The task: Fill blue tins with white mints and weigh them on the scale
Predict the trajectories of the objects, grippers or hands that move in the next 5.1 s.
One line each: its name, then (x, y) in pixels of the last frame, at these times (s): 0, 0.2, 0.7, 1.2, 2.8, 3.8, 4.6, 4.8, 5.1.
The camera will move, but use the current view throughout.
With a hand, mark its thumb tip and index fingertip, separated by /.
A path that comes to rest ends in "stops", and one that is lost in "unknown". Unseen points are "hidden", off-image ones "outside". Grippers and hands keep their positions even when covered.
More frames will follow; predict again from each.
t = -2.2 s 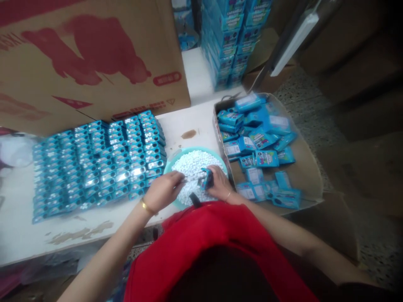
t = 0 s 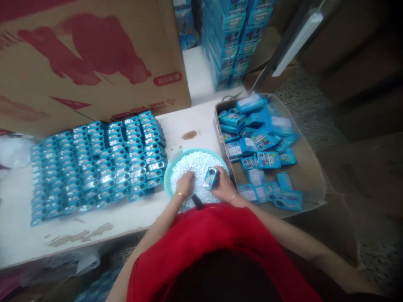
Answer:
narrow metal scoop: (194, 176) (197, 176) (196, 178) (203, 171) (176, 138) (228, 171) (188, 176) (186, 181) (187, 186)
blue mint tin: hidden hidden hidden hidden (230, 121) (213, 160) (205, 195) (215, 192) (225, 185)
left hand: (194, 179)/(195, 176) (194, 179)/(193, 176) (190, 182)/(189, 180) (203, 183)/(195, 179) (175, 142)/(171, 141) (207, 174)/(213, 165) (199, 189)/(195, 191) (182, 189)/(181, 188) (185, 191)/(185, 191)
right hand: (209, 186)/(215, 167) (208, 186)/(216, 167) (208, 185)/(212, 167) (201, 186)/(209, 168) (227, 127)/(229, 116) (215, 160)/(215, 163) (205, 200)/(206, 186) (216, 189)/(217, 182) (227, 182)/(225, 174)

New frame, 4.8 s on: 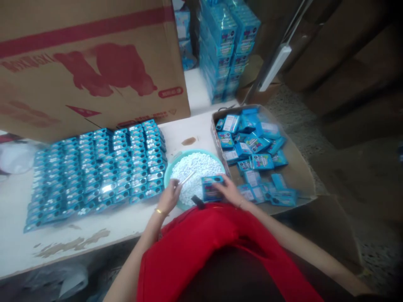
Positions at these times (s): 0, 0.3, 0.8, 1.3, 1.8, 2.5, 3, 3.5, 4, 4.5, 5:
narrow metal scoop: (186, 180) (186, 187) (192, 180) (195, 172) (178, 172) (186, 175) (197, 168) (192, 176) (192, 171) (189, 164) (195, 179)
blue mint tin: (213, 188) (222, 181) (215, 172) (204, 172) (208, 169) (209, 167) (203, 170) (212, 163) (205, 168) (206, 169) (213, 163)
left hand: (182, 187)/(181, 186) (184, 192)/(185, 192) (183, 183)/(183, 181) (187, 175)/(188, 175) (173, 176)/(173, 177) (178, 177)/(179, 175) (187, 171)/(188, 175) (192, 180)/(193, 179) (183, 175)/(185, 173) (180, 170)/(180, 170) (195, 180)/(195, 179)
right hand: (213, 185)/(214, 180) (224, 177)/(221, 171) (215, 178)/(218, 169) (210, 178)/(205, 168) (211, 175)/(210, 166) (211, 172)/(211, 164) (210, 176)/(204, 166) (214, 168)/(214, 160) (213, 174)/(207, 164) (212, 174)/(207, 164) (214, 169)/(216, 161)

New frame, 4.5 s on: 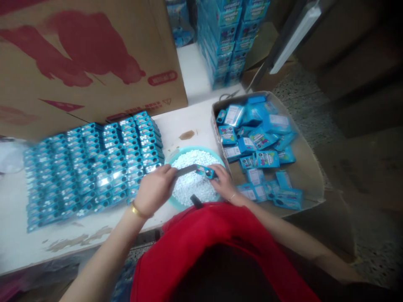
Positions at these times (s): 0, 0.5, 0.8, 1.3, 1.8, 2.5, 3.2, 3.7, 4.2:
narrow metal scoop: (186, 170) (194, 179) (188, 179) (199, 175) (196, 176) (193, 178) (175, 194) (124, 212) (120, 208)
blue mint tin: (205, 172) (212, 166) (207, 170) (208, 175) (205, 173) (202, 175) (163, 205) (123, 220) (112, 215)
left hand: (176, 178)/(176, 176) (194, 181)/(194, 179) (180, 184)/(182, 180) (184, 181)/(186, 181) unknown
right hand: (212, 178)/(206, 168) (214, 172)/(216, 163) (213, 175)/(210, 166) (212, 180)/(207, 171) (210, 176)/(212, 167) (211, 180)/(203, 170) (218, 177)/(217, 165) unknown

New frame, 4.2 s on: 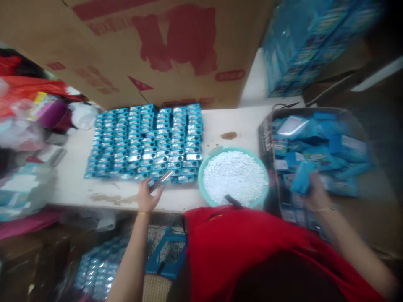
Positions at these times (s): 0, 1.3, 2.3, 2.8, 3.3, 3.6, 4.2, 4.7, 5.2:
narrow metal scoop: (161, 180) hidden (233, 177) (245, 174) (220, 168) (228, 177) (246, 171) (220, 160) (237, 176)
blue mint tin: hidden (252, 174) (264, 170) (252, 173) (257, 171) (263, 169) (253, 171) (259, 170) (265, 167)

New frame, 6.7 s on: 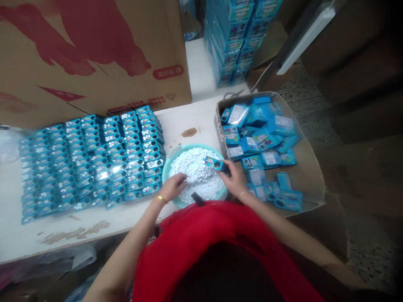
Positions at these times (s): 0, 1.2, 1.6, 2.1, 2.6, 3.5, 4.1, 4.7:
narrow metal scoop: (196, 180) (171, 194) (106, 223) (85, 212) (183, 187) (192, 177) (178, 166) (193, 178)
blue mint tin: (215, 164) (175, 200) (107, 233) (80, 222) (96, 210) stops
blue mint tin: hidden hidden hidden hidden (228, 186) (206, 174) (210, 169) (216, 165)
left hand: (187, 183)/(188, 179) (165, 210)/(162, 203) (101, 237)/(99, 233) (92, 218)/(81, 212) (178, 190)/(180, 190) (183, 182)/(185, 179) (174, 172)/(175, 173) (183, 181)/(184, 177)
right hand: (219, 171)/(220, 163) (236, 174)/(235, 169) unknown

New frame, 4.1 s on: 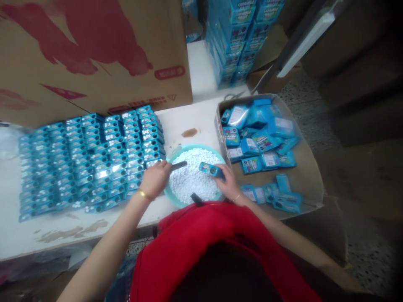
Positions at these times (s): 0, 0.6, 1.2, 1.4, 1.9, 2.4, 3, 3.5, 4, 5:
narrow metal scoop: (178, 165) (192, 178) (198, 175) (184, 164) (199, 176) (195, 175) (186, 180) (196, 181) (201, 174) (193, 177)
left hand: (174, 172)/(175, 172) (183, 180)/(184, 177) (187, 178)/(189, 181) (176, 170)/(178, 170) (192, 179)/(193, 176) (186, 178)/(186, 177) (181, 182)/(182, 183) (185, 183)/(186, 180) (189, 177)/(190, 180) (182, 180)/(184, 175)
right hand: (215, 176)/(214, 167) (217, 172)/(220, 162) (214, 179)/(207, 169) (216, 177)/(212, 168) (217, 172)/(221, 162) (213, 178)/(207, 168) (216, 173)/(215, 164) (217, 172)/(217, 163) (213, 178)/(206, 169) (216, 171)/(218, 162)

